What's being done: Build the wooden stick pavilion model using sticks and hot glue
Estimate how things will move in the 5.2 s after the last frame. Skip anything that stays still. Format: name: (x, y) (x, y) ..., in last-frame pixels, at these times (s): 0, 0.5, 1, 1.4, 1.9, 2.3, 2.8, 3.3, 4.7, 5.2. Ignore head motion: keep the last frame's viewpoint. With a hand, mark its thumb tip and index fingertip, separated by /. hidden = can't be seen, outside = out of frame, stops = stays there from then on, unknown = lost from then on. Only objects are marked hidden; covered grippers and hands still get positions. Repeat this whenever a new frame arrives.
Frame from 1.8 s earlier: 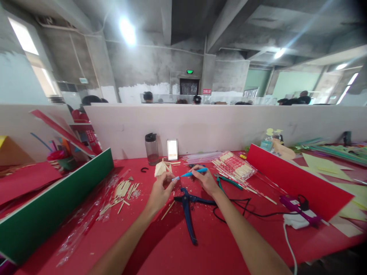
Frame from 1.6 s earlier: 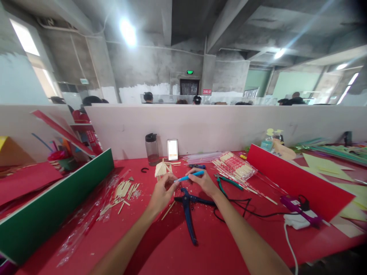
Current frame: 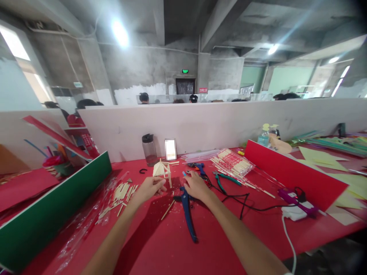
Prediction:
dark blue cutting pliers: (186, 205) (186, 205) (187, 188) (184, 184) (184, 183) (182, 184) (182, 184) stops
left hand: (168, 180)/(165, 188) (169, 178)/(169, 182) (168, 177)/(170, 180) (168, 176)/(169, 182) (172, 179)/(174, 186) (174, 181)/(175, 187) (174, 181)/(175, 187) (173, 180)/(174, 187) (173, 180)/(174, 188) (167, 181)/(167, 175)
right hand: (185, 183)/(184, 179) (180, 216)/(190, 194) (186, 193)/(188, 190) (186, 186)/(183, 185) (187, 186)/(183, 183) (185, 188)/(181, 186) (185, 187)/(181, 185) stops

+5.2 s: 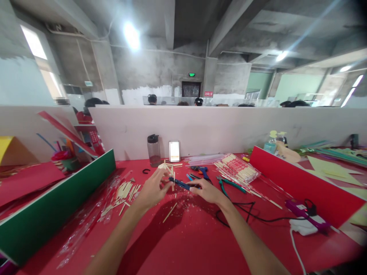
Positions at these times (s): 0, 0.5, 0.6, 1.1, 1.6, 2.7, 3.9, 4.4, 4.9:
dark blue cutting pliers: (184, 185) (182, 187) (182, 187) (178, 187) (177, 188) (185, 194) (187, 201) stops
short wooden stick: (174, 180) (172, 183) (171, 183) (171, 183) (170, 184) hidden (165, 172) (166, 171) (165, 169)
left hand: (171, 183)/(171, 177) (174, 186)/(177, 179) (174, 186)/(176, 179) (174, 188)/(176, 180) (174, 189)/(176, 182) (171, 191)/(172, 193) (168, 177)/(166, 177) (166, 178)/(164, 175) (167, 178)/(163, 167)
right hand: (190, 190)/(184, 186) (189, 190)/(182, 187) (188, 189)/(182, 188) (182, 186)/(186, 197) (181, 187)/(187, 196) (184, 199)/(191, 191) (164, 170)/(165, 170) (165, 171)/(167, 172) (168, 170)/(169, 170)

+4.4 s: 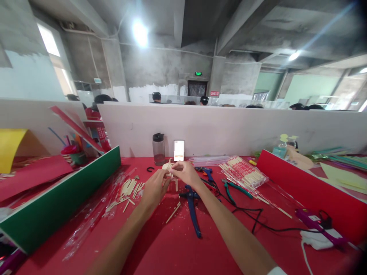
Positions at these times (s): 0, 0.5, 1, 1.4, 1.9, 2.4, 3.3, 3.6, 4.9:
short wooden stick: (170, 170) (170, 168) (169, 169) (171, 168) (173, 167) (181, 164) (175, 175) (175, 176) (180, 167)
left hand: (171, 178)/(169, 175) (171, 178)/(168, 166) (170, 176)/(168, 166) (171, 175)/(169, 166) (170, 175)/(169, 167) (171, 194)/(177, 196) (172, 177)/(173, 173) (172, 176)/(170, 171) (150, 169)/(149, 165)
right hand: (170, 171)/(172, 171) (172, 169)/(173, 169) (170, 170)/(171, 170) (171, 170)/(174, 165) (175, 167)/(176, 166) (183, 163)/(183, 164) (180, 177)/(180, 180) (181, 180)/(181, 182) (180, 166)/(180, 172)

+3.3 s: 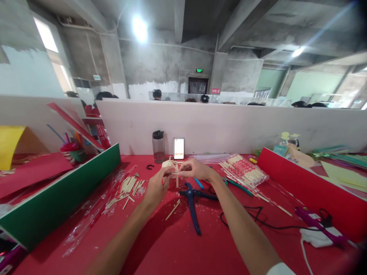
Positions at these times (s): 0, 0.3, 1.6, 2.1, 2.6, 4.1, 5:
short wooden stick: (175, 173) (175, 174) (180, 165) (168, 170) (168, 170) (172, 167) (172, 166)
left hand: (172, 175)/(173, 171) (172, 174)/(170, 168) (150, 166)/(149, 163) (167, 171)/(168, 172) (169, 172)/(170, 173) (171, 174)/(172, 170) (171, 174)/(173, 170)
right hand: (180, 175)/(180, 178) (181, 177)/(181, 180) (180, 164)/(180, 170) (170, 171)/(171, 178) (171, 176)/(171, 178) (172, 169)/(173, 169) (173, 168)/(174, 168)

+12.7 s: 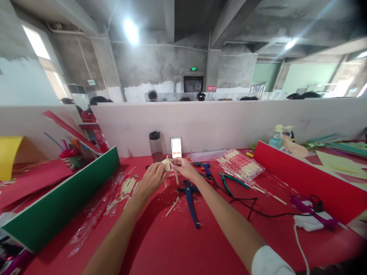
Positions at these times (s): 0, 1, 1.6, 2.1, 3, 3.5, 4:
blue hot glue gun: (204, 166) (204, 166) (204, 166) (204, 166) (210, 152) (198, 159) (187, 172)
right hand: (170, 166)/(170, 164) (171, 165)/(170, 163) (193, 174)/(196, 175) (207, 172)/(212, 170) (214, 157)/(213, 161) (199, 163)/(201, 172) (186, 176)/(186, 176)

